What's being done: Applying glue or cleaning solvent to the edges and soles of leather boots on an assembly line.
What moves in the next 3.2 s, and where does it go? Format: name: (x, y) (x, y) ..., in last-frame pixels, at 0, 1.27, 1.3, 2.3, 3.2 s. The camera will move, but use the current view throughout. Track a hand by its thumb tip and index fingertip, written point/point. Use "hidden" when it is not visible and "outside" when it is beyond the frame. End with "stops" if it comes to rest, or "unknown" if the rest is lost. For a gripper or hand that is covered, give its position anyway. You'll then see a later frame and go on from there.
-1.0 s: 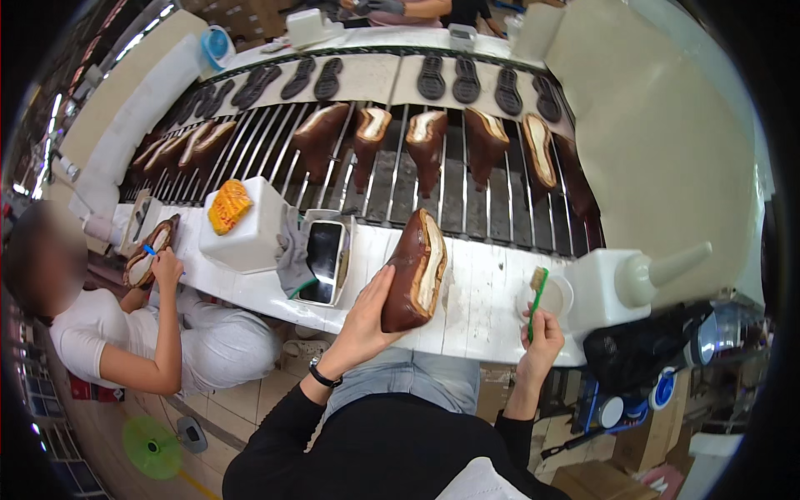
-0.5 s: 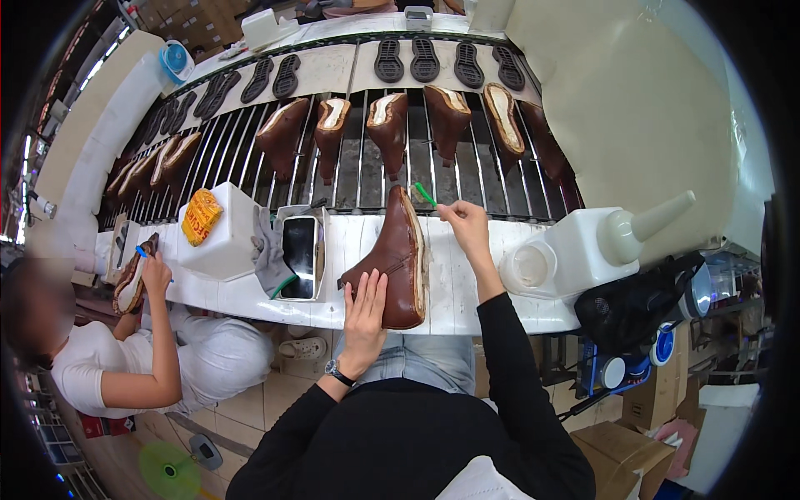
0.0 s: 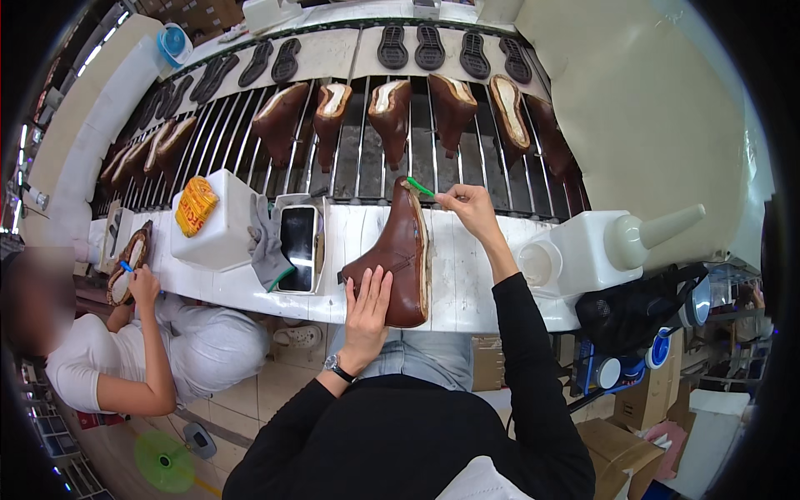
brown leather boot: (395, 260) (235, 130) (228, 125) hidden (177, 153)
green toothbrush: (424, 190) (485, 283) (486, 283) (487, 287) (485, 275)
left hand: (376, 309)/(388, 273) (209, 153)/(210, 148) (201, 139)/(202, 136) (271, 59)/(278, 92) unknown
right hand: (438, 196)/(444, 205) (490, 278)/(477, 289) (491, 277)/(478, 288) (488, 282)/(477, 290) (491, 285)/(480, 279)

